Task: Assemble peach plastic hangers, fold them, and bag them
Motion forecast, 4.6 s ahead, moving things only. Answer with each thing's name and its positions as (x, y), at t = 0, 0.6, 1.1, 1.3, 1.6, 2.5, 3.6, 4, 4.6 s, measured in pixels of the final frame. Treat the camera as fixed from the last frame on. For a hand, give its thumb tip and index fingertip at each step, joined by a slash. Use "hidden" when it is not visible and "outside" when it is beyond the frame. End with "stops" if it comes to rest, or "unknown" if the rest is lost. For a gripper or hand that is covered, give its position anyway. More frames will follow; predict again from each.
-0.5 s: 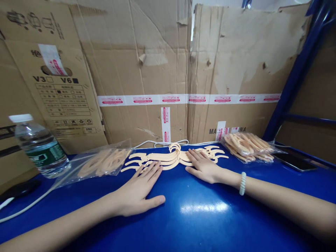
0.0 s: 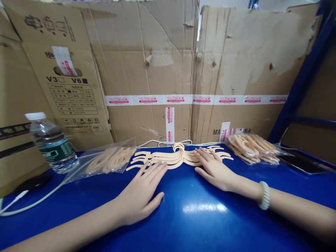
left hand: (163, 192)/(170, 170) (157, 205)/(153, 218) (161, 202)/(170, 207) (161, 202)/(171, 201) (160, 203)/(172, 199) (161, 207)/(172, 205) (160, 205)/(171, 203) (161, 205)/(172, 203) (160, 208)/(171, 204)
right hand: (195, 168)/(193, 153) (202, 184)/(195, 181) (204, 181)/(197, 179) (205, 176)/(199, 175) (212, 163)/(205, 164) (221, 149)/(217, 151) (215, 161)/(210, 159) (212, 165)/(203, 163) (211, 166)/(205, 165)

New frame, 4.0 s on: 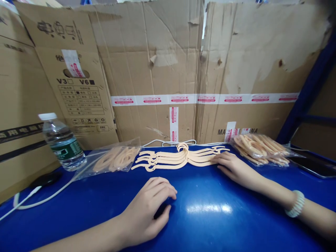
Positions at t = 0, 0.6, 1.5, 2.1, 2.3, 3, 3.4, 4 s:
peach plastic folding hanger: (187, 161) (188, 160) (192, 153) (186, 164) (185, 165) (183, 163) (195, 191) (187, 207)
left hand: (166, 204)/(177, 202) (165, 207)/(176, 203) (156, 197)/(163, 184) (164, 191)/(161, 167) (164, 187)/(169, 180) (164, 180)/(166, 175) (168, 183)/(164, 171) (176, 191)/(167, 191)
right hand: (217, 165)/(208, 163) (216, 166)/(210, 165) (222, 168)/(218, 163) (223, 180)/(215, 176) (222, 183)/(212, 177) (227, 175)/(216, 162) (222, 168)/(216, 166) (208, 214)/(193, 203)

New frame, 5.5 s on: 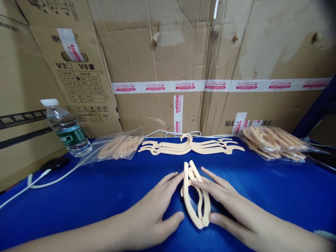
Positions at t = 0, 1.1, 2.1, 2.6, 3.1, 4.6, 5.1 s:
peach plastic folding hanger: (196, 197) (192, 186) stops
left hand: (180, 216)/(188, 173) (177, 215)/(189, 192) (173, 204)/(188, 189) (172, 203)/(188, 188) (169, 193)/(175, 204) (171, 192)/(174, 199) (169, 187)/(168, 198)
right hand: (209, 217)/(192, 182) (214, 201)/(198, 183) (214, 203)/(199, 181) (214, 201)/(199, 183) (215, 200)/(200, 184) (218, 179)/(210, 175) (220, 165)/(217, 148)

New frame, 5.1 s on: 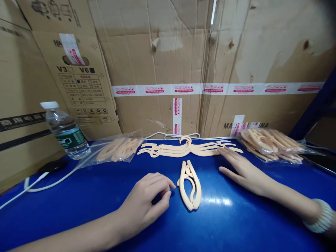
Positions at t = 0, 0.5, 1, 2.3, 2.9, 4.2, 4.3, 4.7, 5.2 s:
peach plastic folding hanger: (190, 152) (191, 152) (194, 155) (189, 161) (191, 162) (194, 204) (194, 204) (197, 198) (199, 197)
left hand: (168, 190)/(167, 201) (180, 221)/(194, 187) (180, 228)/(196, 196) (169, 181)/(174, 173) (168, 177)/(171, 170) (181, 188)/(170, 179) (182, 189)/(173, 189) (186, 208)/(194, 192) (187, 230)/(196, 187)
right hand: (219, 167)/(216, 150) (220, 166)/(215, 156) (223, 162)/(220, 164) (235, 179)/(220, 170) (249, 176)/(229, 166) (221, 214)/(201, 189) (222, 222)/(201, 198) (226, 232)/(201, 192) (229, 226)/(203, 193)

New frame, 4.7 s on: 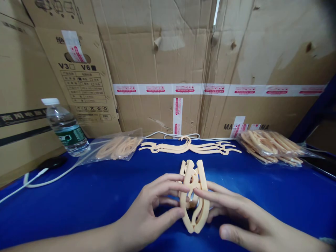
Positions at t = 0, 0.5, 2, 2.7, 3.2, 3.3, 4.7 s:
peach plastic folding hanger: (185, 175) (185, 175) (181, 177) (180, 179) stops
peach plastic folding hanger: (195, 198) (197, 196) (201, 181) stops
left hand: (184, 207)/(193, 192) (184, 230)/(195, 187) outside/(200, 199) (171, 203)/(182, 195) (168, 196)/(178, 191) (166, 191)/(173, 188) (164, 186)/(169, 186)
right hand: (223, 232)/(199, 192) (226, 226)/(201, 193) (215, 210)/(195, 189) (220, 207)/(199, 190) (220, 207)/(200, 191) (221, 208)/(200, 191) (230, 173)/(219, 170)

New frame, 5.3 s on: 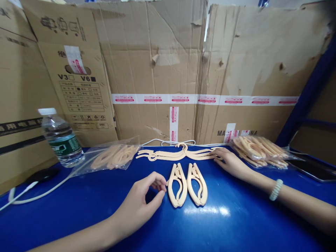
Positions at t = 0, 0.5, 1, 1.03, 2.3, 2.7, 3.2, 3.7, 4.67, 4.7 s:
peach plastic folding hanger: (186, 155) (186, 155) (199, 138) (200, 137) (186, 163) (186, 161) (197, 186) (189, 210) (198, 206) (200, 206)
left hand: (162, 190)/(167, 190) (162, 190)/(167, 190) (161, 183)/(162, 171) (161, 181)/(159, 168) (161, 179)/(165, 171) (163, 179)/(166, 174) (164, 182)/(168, 178) (171, 187)/(167, 171) (184, 236)/(197, 201) (184, 236)/(198, 201)
right hand: (215, 158)/(208, 156) (211, 158)/(212, 160) (229, 153)/(228, 151) (229, 154)/(228, 151) (235, 177)/(219, 170) (230, 174)/(217, 164) (225, 170)/(217, 164) (214, 212)/(208, 211) (218, 231)/(198, 201) (218, 232)/(197, 202)

